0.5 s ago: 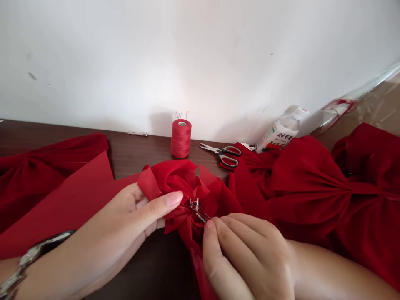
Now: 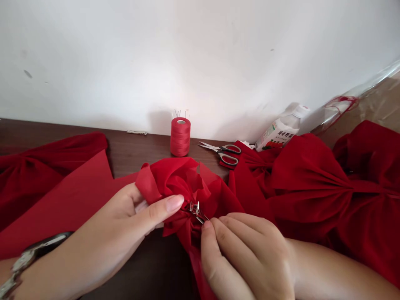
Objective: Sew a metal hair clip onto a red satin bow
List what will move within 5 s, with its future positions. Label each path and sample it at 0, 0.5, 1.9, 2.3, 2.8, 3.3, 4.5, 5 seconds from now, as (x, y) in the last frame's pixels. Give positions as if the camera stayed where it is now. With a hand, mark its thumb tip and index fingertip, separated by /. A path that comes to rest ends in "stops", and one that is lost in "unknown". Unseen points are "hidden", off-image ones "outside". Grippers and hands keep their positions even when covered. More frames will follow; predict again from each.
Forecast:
red satin bow: (189, 212) (192, 218) (190, 211) (192, 217) (192, 214) (191, 212) (199, 205) (215, 201)
metal hair clip: (195, 209) (199, 215) (196, 206) (198, 211) (198, 204) (195, 202) (204, 199) (221, 193)
sewing needle with red thread: (200, 220) (201, 224) (193, 211) hidden hidden hidden hidden hidden
right hand: (205, 223)/(205, 244) (200, 230)/(200, 242) (196, 232)/(201, 211) (201, 223)/(207, 218) (197, 216)/(211, 215) (198, 225)/(206, 211) (209, 210)/(218, 203) (223, 202)/(238, 200)

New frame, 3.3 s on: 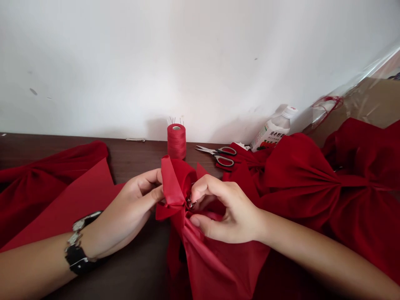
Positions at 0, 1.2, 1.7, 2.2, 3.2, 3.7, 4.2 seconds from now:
red satin bow: (186, 212) (193, 206) (208, 201) (199, 213) (195, 228) (195, 217) (198, 215)
metal hair clip: (189, 203) (198, 200) (214, 193) (204, 207) (202, 221) (202, 207) (205, 204)
right hand: (192, 224)/(200, 211) (203, 209)/(210, 203) (215, 202)/(229, 199) (207, 220)/(219, 212) (205, 236)/(218, 224) (203, 219)/(195, 209) (204, 220)/(198, 210)

